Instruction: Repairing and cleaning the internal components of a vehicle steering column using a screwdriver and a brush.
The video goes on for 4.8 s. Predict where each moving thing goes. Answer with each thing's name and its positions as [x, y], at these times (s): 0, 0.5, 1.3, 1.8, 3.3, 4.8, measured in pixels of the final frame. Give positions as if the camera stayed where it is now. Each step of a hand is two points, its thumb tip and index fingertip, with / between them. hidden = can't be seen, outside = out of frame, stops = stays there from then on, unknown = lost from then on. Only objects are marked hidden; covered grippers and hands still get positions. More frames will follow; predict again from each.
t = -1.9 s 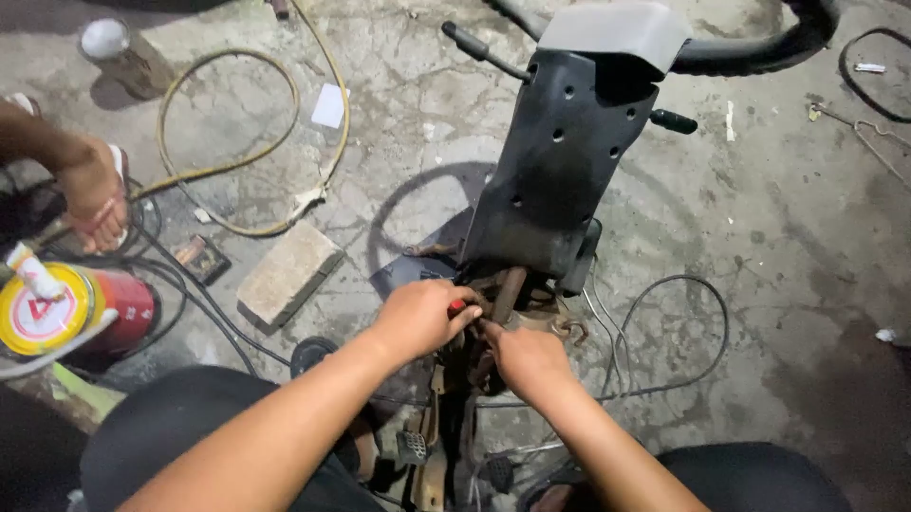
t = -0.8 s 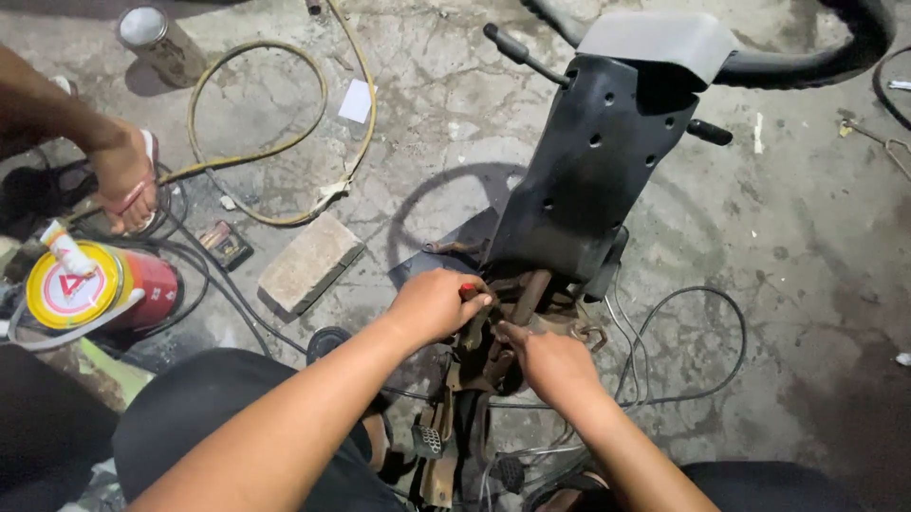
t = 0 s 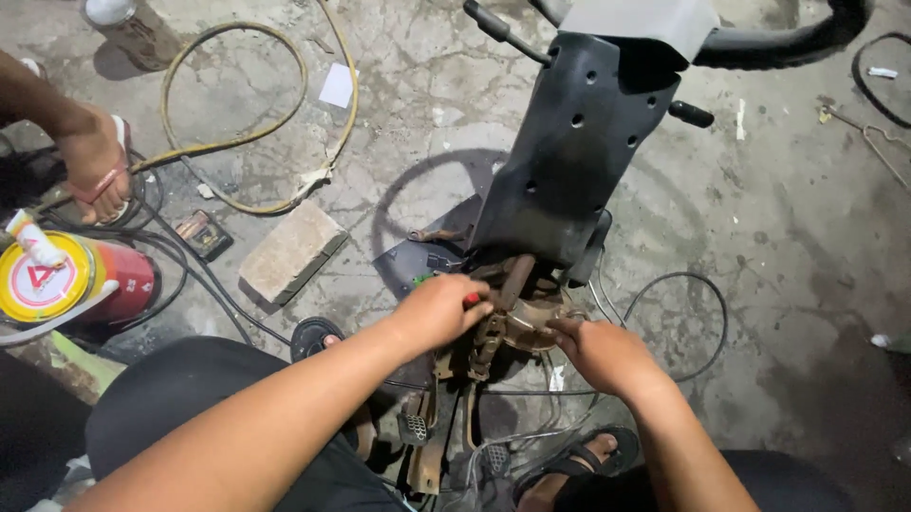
piece of brown sandpaper: [549, 333] [521, 316] [517, 328] [496, 294] [528, 287] [524, 274]
left hand: [487, 312]/[490, 302] [475, 318]/[464, 315] [475, 312]/[472, 307] [468, 317]/[462, 312] [469, 323]/[467, 316] [482, 310]/[479, 300]
right hand: [559, 335]/[552, 325] [504, 330]/[515, 341] [527, 343]/[520, 331] [521, 320]/[497, 288] [523, 314]/[530, 300] [533, 288]/[534, 296]

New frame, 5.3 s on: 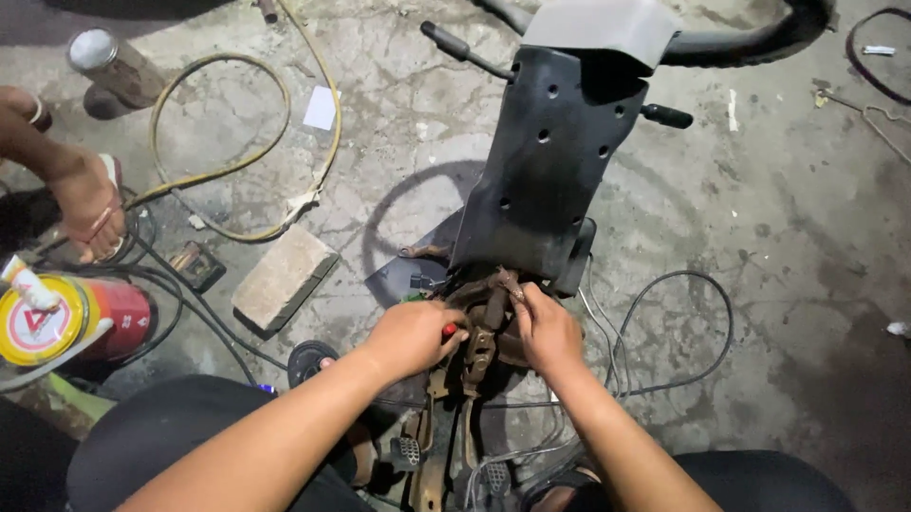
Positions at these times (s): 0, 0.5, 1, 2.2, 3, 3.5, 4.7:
wooden paintbrush with red tip: [448, 331] [446, 336] [448, 335] [445, 337] [416, 318] [426, 304] [398, 313]
piece of brown sandpaper: [510, 284] [505, 313] [499, 313] [496, 309] [489, 328] [434, 343] [412, 341]
left hand: [459, 336]/[461, 323] [455, 343]/[455, 334] [456, 341]/[458, 332] [450, 347]/[444, 340] [395, 324]/[391, 329] [404, 303]/[400, 310] [378, 323]/[367, 329]
right hand: [516, 305]/[521, 305] [512, 324]/[516, 332] [509, 331]/[517, 333] [505, 330]/[517, 332] [508, 342]/[519, 334] [431, 367]/[429, 331] [415, 357]/[412, 335]

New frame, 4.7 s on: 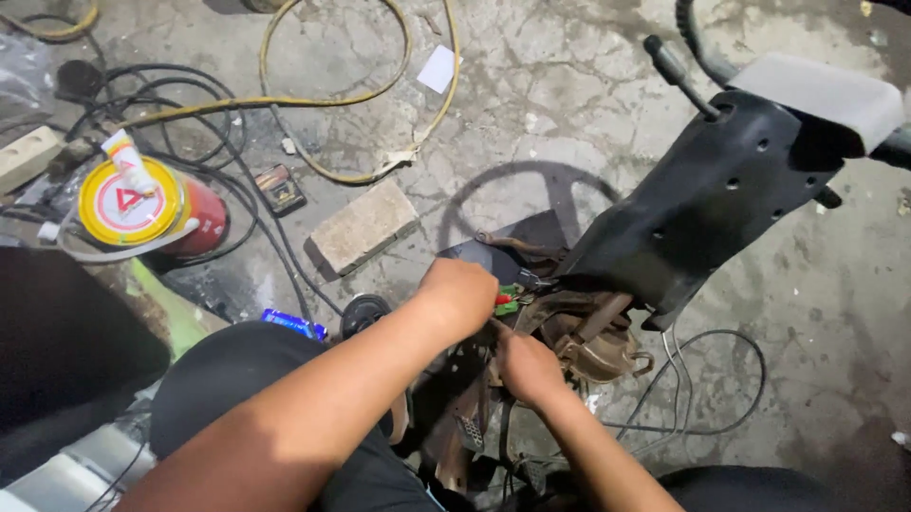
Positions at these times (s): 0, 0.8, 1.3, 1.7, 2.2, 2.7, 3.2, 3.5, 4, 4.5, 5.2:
wooden paintbrush with red tip: [501, 300] [488, 302] [501, 320] [513, 317] [553, 304] [553, 312] [644, 325] [665, 330] [673, 369] [683, 405] [676, 405]
green wiring connector: [508, 299] [508, 299] [508, 299] [508, 299] [508, 299] [508, 299] [508, 299] [512, 310] [584, 350] [629, 349] [621, 374]
piece of brown sandpaper: [500, 329] [498, 328] [525, 339] [549, 349] [583, 363] [594, 357] hidden hidden hidden [687, 450] [674, 440]
left hand: [480, 304]/[465, 307] [457, 299]/[450, 311] [474, 302]/[470, 317] [483, 305]/[480, 323] [560, 320]/[541, 312] [569, 342]/[553, 329] [500, 296]/[489, 280] [514, 330]/[495, 306] [589, 321]/[599, 325] [627, 379]/[624, 323] [585, 387]/[626, 361]
right hand: [504, 345]/[498, 323] [499, 345]/[494, 322] [501, 348]/[498, 328] [497, 346]/[500, 341] [594, 385]/[584, 354] [568, 370]/[580, 359] [618, 326]/[621, 338] [644, 332]/[646, 336] [672, 363]/[672, 373] [690, 403]/[660, 420] [669, 412]/[661, 410]

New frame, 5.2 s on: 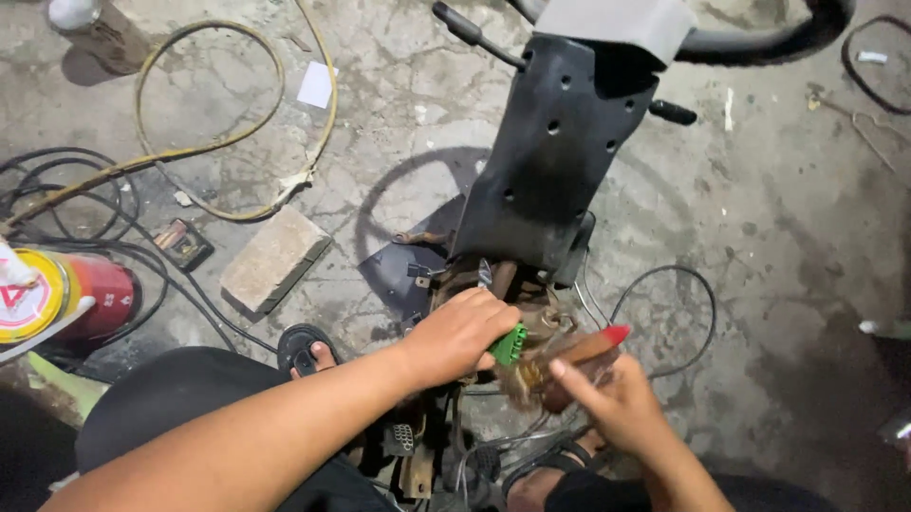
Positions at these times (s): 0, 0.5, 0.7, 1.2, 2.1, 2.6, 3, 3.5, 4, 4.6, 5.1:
wooden paintbrush with red tip: [561, 360] [602, 332] [543, 386] [582, 338] [567, 343] [630, 303] [540, 340] [444, 397] [465, 357] [510, 343] [528, 341]
green wiring connector: [508, 343] [499, 350] [501, 330] [488, 332] [488, 321] [481, 291] [450, 270] [427, 264] [420, 262] [453, 320] [446, 340]
piece of brown sandpaper: [564, 395] [583, 359] [579, 364] [570, 376] [560, 383] [593, 332] hidden hidden hidden hidden hidden
left hand: [488, 363]/[512, 328] [471, 356]/[491, 339] [484, 350]/[500, 322] [472, 355]/[507, 310] [464, 346]/[492, 319] [489, 312]/[504, 276] [460, 246]/[490, 268] [418, 229]/[476, 246] [417, 229]/[467, 239] [486, 355]/[481, 282] [455, 299]/[448, 301]
right hand: [553, 369]/[550, 368] [596, 328]/[582, 325] [531, 400]/[519, 395] [582, 338]/[577, 337] [568, 340]/[550, 341] [635, 297]/[618, 290] [524, 340]/[515, 321] [442, 405]/[420, 388] [429, 360]/[421, 343] [504, 363]/[503, 355] [530, 359]/[523, 345]

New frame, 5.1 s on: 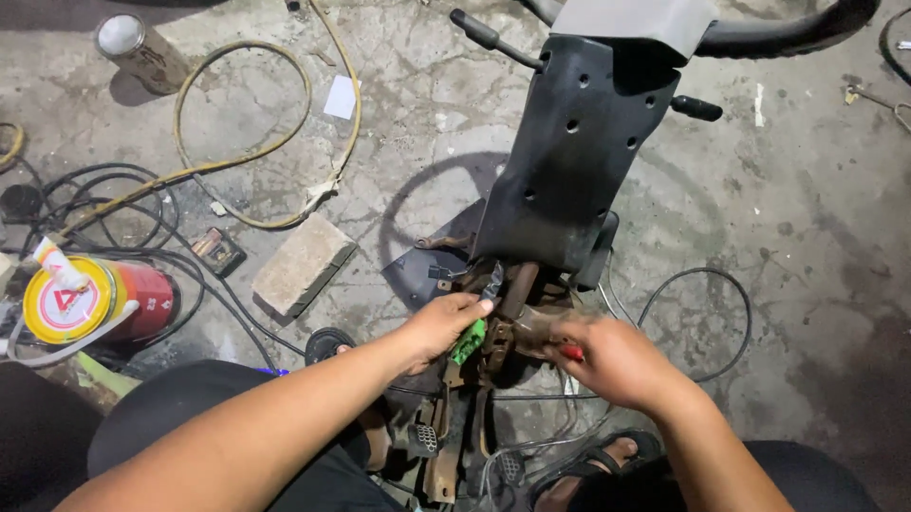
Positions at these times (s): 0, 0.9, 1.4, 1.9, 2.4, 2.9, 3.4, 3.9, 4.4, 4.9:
wooden paintbrush with red tip: [551, 341] [557, 322] [557, 308] [581, 295] [591, 287] [565, 319] [565, 316] [562, 315] [618, 318] [545, 380]
green wiring connector: [468, 341] [493, 345] [435, 291] stops
left hand: [477, 301]/[470, 303] [474, 346]/[454, 338] outside/[475, 10] [473, 4]/[483, 20] outside/[485, 16] outside [716, 30]/[688, 3] outside/[632, 17] [659, 117]/[664, 33] [525, 439]/[515, 425]
right hand: [552, 360]/[546, 345] [560, 326]/[556, 334] [561, 306]/[550, 288] [580, 282]/[594, 296] [585, 282]/[588, 294] [570, 339]/[569, 333] [566, 323]/[554, 318] [562, 314]/[552, 314] [635, 302]/[603, 304] [506, 393]/[534, 396]

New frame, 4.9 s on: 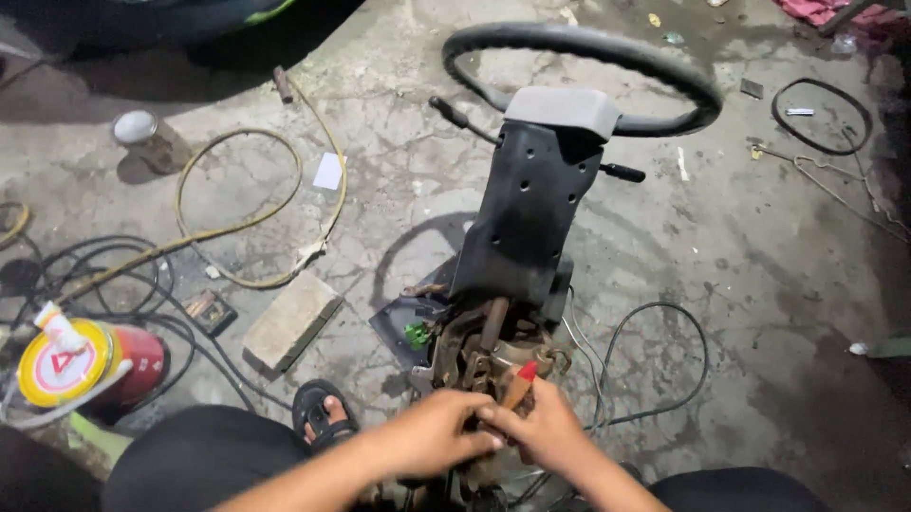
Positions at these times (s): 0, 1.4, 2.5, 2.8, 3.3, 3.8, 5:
wooden paintbrush with red tip: [514, 395] [454, 345] [451, 340] [446, 341] [449, 353] [455, 359] [450, 363]
piece of brown sandpaper: hidden [502, 344] [489, 336] [486, 338] [508, 334] [503, 331] [498, 308]
left hand: [498, 443]/[489, 433] [458, 361]/[454, 352] [459, 352]/[454, 344] [461, 345]/[460, 337] [467, 350]/[472, 343] [467, 358]/[474, 348] [461, 359]/[464, 350]
right hand: [481, 409]/[506, 412] [506, 355]/[511, 359] [490, 349]/[507, 344] [488, 350]/[501, 349] [507, 336]/[509, 327] [491, 348]/[506, 318] [501, 327]/[491, 301]

